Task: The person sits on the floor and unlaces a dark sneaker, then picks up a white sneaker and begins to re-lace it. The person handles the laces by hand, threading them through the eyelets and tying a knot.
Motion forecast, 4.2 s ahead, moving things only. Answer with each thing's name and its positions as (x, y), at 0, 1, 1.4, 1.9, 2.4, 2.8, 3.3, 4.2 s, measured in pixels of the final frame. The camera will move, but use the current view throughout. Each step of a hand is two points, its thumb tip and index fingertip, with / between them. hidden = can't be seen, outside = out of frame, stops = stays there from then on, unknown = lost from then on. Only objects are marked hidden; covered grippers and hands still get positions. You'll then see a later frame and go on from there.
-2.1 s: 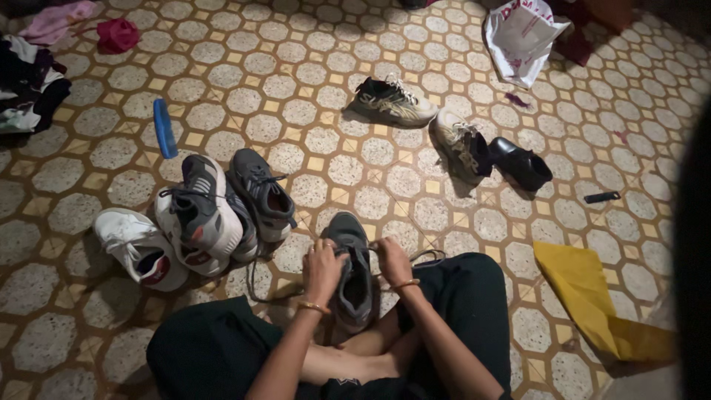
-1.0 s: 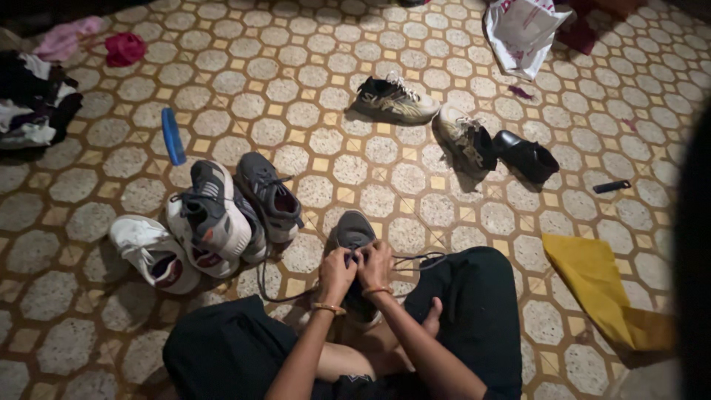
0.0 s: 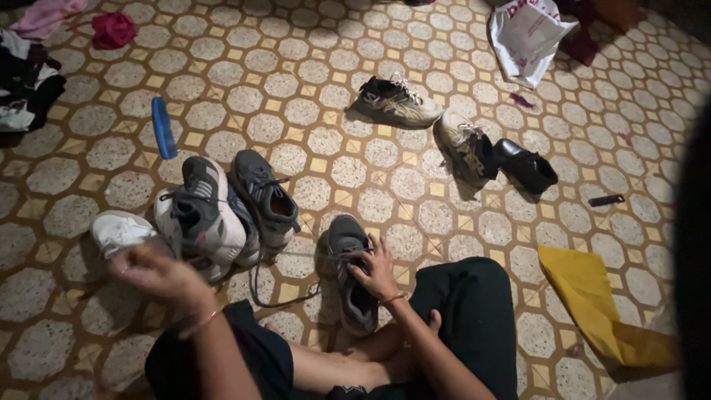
dark gray sneaker: (352, 273) (353, 263) (367, 269) stops
dark gray shoelace: (333, 259) (330, 250) (346, 264) (353, 229) (360, 255) (362, 260) (364, 260) (364, 253)
left hand: (140, 241)/(141, 245) (297, 244)/(292, 245) (347, 278)/(336, 281) (349, 187)/(358, 179) (368, 270)/(357, 273) (381, 282)/(376, 280) (360, 240)/(371, 237) (360, 249)/(363, 249)
right hand: (351, 268)/(352, 255) (372, 262)/(389, 243) (383, 260)/(396, 243) (423, 245)/(415, 236) (427, 246)/(404, 236) (392, 261)/(380, 256) (377, 272)/(367, 283) (383, 264)/(380, 254)

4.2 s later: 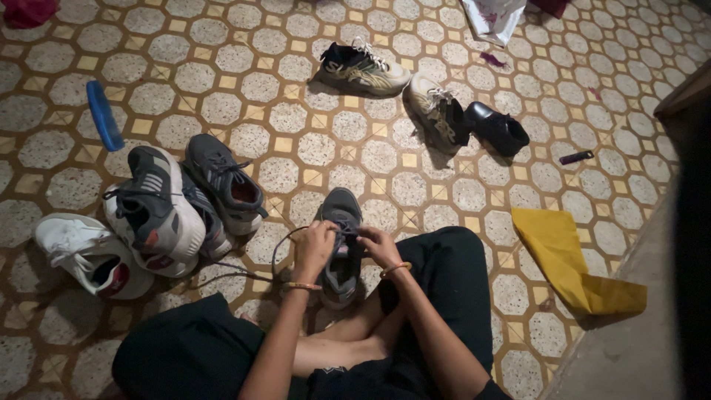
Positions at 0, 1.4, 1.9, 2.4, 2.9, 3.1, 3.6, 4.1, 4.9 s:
dark gray shoelace: (338, 231) (333, 230) (351, 229) (348, 229) (341, 232) (346, 233) (342, 238) (342, 235) (314, 241)
left hand: (332, 228)/(336, 227) (348, 231)/(344, 231) (335, 237)/(320, 216) (331, 231)/(325, 231) (326, 232)/(323, 233) (343, 240)/(332, 234) (334, 240)/(329, 238) (339, 240)/(331, 237) (80, 261)/(79, 259)
right hand: (359, 239)/(355, 230) (358, 235)/(353, 234) (539, 207)/(525, 203) (379, 224)/(375, 214) (367, 233)/(372, 233) (379, 228)/(372, 220) (346, 242)/(349, 239) (342, 241)/(347, 238) (336, 251)/(339, 235)

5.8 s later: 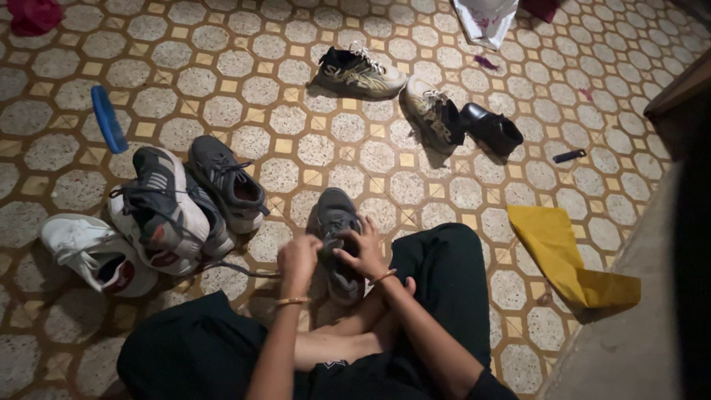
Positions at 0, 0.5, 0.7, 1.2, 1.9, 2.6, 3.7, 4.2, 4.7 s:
dark gray shoelace: (320, 243) (315, 219) (330, 233) (351, 218) (339, 230) (329, 235) (335, 232) stops
left hand: (318, 244)/(318, 246) (330, 226)/(331, 208) (368, 247)/(380, 231) (318, 223)/(327, 224) (338, 234)/(342, 228) (280, 211)/(286, 205) (352, 240)/(349, 240) stops
right hand: (337, 253)/(340, 235) (380, 224)/(371, 221) (375, 225)/(355, 225) (445, 203)/(434, 202) (345, 240)/(341, 237) (351, 244)/(361, 227) (361, 240)/(356, 233) stops

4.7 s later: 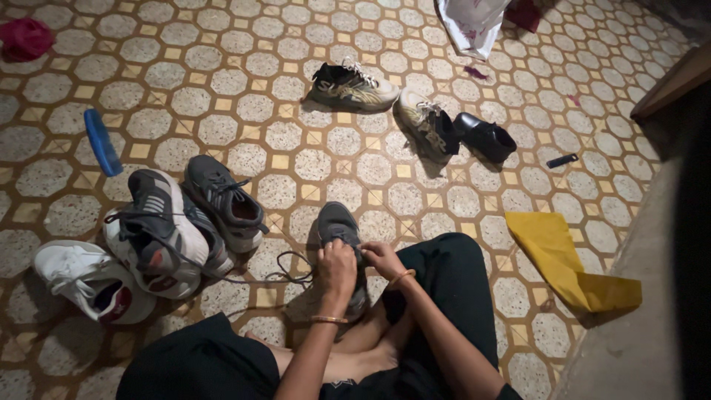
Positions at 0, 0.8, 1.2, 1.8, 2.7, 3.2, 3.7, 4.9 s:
dark gray shoelace: (338, 246) (352, 243) (349, 246) (343, 248) (341, 252) (341, 255) (341, 253) (329, 257)
left hand: (351, 251)/(348, 253) (335, 254)/(321, 233) (340, 253)/(326, 248) (327, 255)/(322, 256) (336, 260)/(331, 255) stops
right hand: (362, 252)/(355, 249) (486, 199)/(487, 209) (443, 217)/(435, 212) (369, 250)/(375, 249) (346, 263)/(349, 256) (346, 257)/(350, 251) (349, 264)/(349, 253) (342, 266)/(352, 245)

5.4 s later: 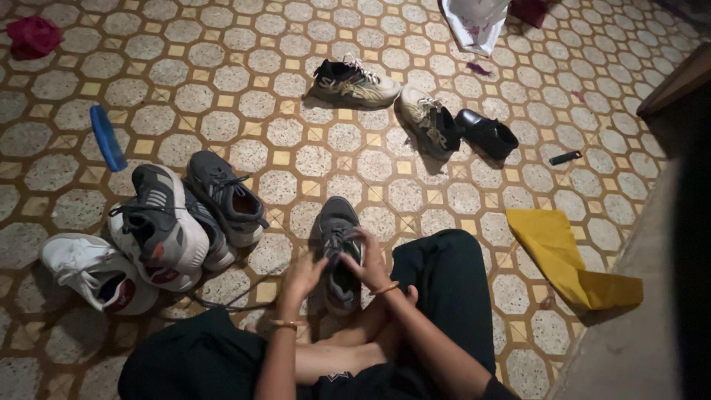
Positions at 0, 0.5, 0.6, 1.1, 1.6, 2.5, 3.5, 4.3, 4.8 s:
dark gray shoelace: (325, 251) (346, 256) (346, 254) (325, 249) (329, 247) (331, 249) (337, 247) (346, 241) (341, 249)
left hand: (324, 257)/(313, 257) (366, 265)/(363, 270) (358, 265)/(354, 268) (360, 258)/(362, 250) (312, 233)/(312, 235) (347, 255)/(344, 255) (349, 258)/(342, 249) (337, 251)/(328, 248) (322, 251)/(314, 256)
right hand: (344, 256)/(357, 230) (390, 234)/(368, 232) (397, 233)/(379, 230) (344, 262)/(341, 254) (346, 259)/(355, 243) (357, 256)/(355, 249) (356, 251)/(357, 250) (416, 231)/(409, 224) (364, 253)/(369, 252)

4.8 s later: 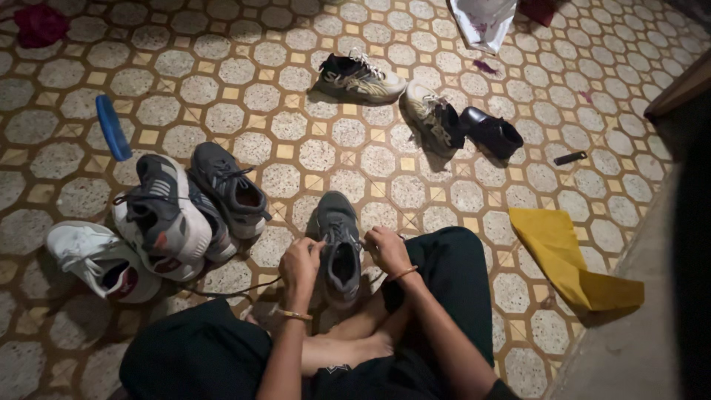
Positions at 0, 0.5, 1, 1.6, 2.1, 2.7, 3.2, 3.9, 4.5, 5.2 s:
dark gray shoelace: (341, 240) (348, 241) (337, 250) (357, 239) (345, 230) (347, 236) (347, 240) (341, 240) (346, 239) (338, 232)
left hand: (322, 243)/(314, 247) (345, 242)/(348, 239) (342, 241)/(343, 235) (348, 242)/(349, 236) (344, 235)/(343, 232) (345, 234)/(348, 236) (289, 245)/(292, 242) (331, 243)/(330, 244) (336, 233)/(339, 238) (336, 236)/(337, 235)
right hand: (364, 245)/(369, 244) (369, 226)/(367, 238) (342, 267)/(344, 267) (383, 234)/(379, 228) (363, 226)/(360, 212) (358, 236)/(363, 233) (429, 217)/(433, 218) (356, 249)/(356, 246) (359, 246)/(359, 243) (347, 236)/(346, 230)

